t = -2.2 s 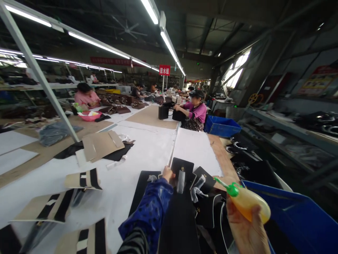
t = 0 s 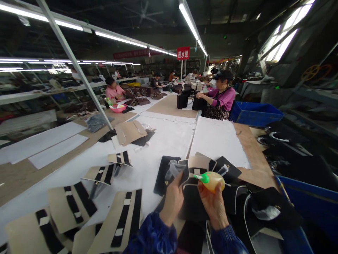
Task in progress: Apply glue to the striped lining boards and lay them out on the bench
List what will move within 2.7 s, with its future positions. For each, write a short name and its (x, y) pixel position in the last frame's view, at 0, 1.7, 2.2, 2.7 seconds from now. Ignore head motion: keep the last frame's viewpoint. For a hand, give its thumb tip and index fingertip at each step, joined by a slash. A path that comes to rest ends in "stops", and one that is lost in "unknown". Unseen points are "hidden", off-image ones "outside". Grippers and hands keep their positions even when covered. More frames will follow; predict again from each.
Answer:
yellow glue bottle with green nozzle: (212, 181) (227, 187) (218, 193) (225, 177)
beige and black striped lining board: (191, 180) (211, 183) (202, 181) (195, 189)
left hand: (184, 181)/(186, 172) (186, 180)/(189, 178) (182, 179)/(186, 177) (178, 182)/(179, 178)
right hand: (220, 180)/(210, 174) (214, 187)/(242, 188) (209, 187)/(231, 183) (218, 175)/(233, 176)

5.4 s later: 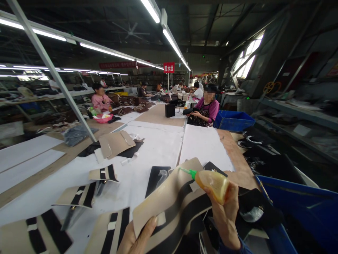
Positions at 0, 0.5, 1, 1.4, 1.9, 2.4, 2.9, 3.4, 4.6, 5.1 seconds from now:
yellow glue bottle with green nozzle: (212, 184) (211, 189) (211, 187) (226, 187) (220, 191) (220, 192) (224, 191) (228, 190) (228, 196) (213, 192)
beige and black striped lining board: hidden hidden (170, 207) (169, 189) (161, 191) (150, 173) (128, 153) (123, 158) (126, 159) (126, 159)
beige and black striped lining board: (157, 181) (157, 181) (157, 181) (157, 181) (157, 181) (157, 181) (157, 181) (157, 181) (174, 194) (174, 204)
right hand: (206, 182)/(221, 181) (206, 188)/(218, 187) (201, 188)/(220, 185) (238, 188)/(219, 173) (228, 186)/(217, 176) (226, 186)/(215, 178) unknown

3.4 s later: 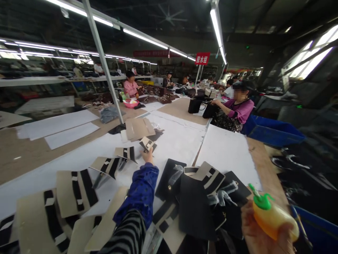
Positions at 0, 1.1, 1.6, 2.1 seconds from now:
yellow glue bottle with green nozzle: (274, 219) (269, 224) (241, 210) (238, 212)
beige and black striped lining board: (171, 180) (191, 194) (192, 205) (197, 208)
left hand: (155, 146)/(152, 145) (179, 202)/(178, 196) (170, 186)/(170, 184) (184, 202)/(182, 201)
right hand: (293, 220)/(266, 197) (291, 230)/(263, 206) (253, 211)/(237, 198) (248, 212)/(233, 199)

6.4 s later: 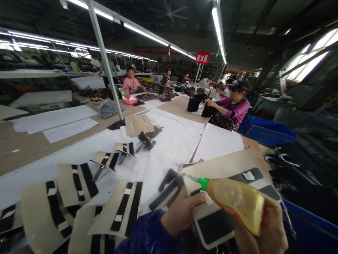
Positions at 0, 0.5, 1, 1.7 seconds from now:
yellow glue bottle with green nozzle: (236, 201) (243, 204) (244, 205) (251, 194)
beige and black striped lining board: (227, 194) (228, 197) (224, 194) (220, 189)
left hand: (211, 195)/(209, 176) (215, 195)/(212, 176) (214, 194)/(213, 179) (205, 186)/(203, 178)
right hand: (225, 194)/(247, 194) (229, 199)/(255, 202) (229, 197)/(258, 203) (228, 190)/(262, 202)

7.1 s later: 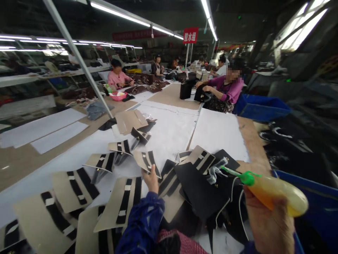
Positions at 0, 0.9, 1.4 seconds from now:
yellow glue bottle with green nozzle: hidden (320, 224) outside
beige and black striped lining board: (201, 192) (199, 192) (223, 203)
left hand: (151, 166)/(146, 164) (184, 170)/(180, 165) (206, 172)/(206, 169)

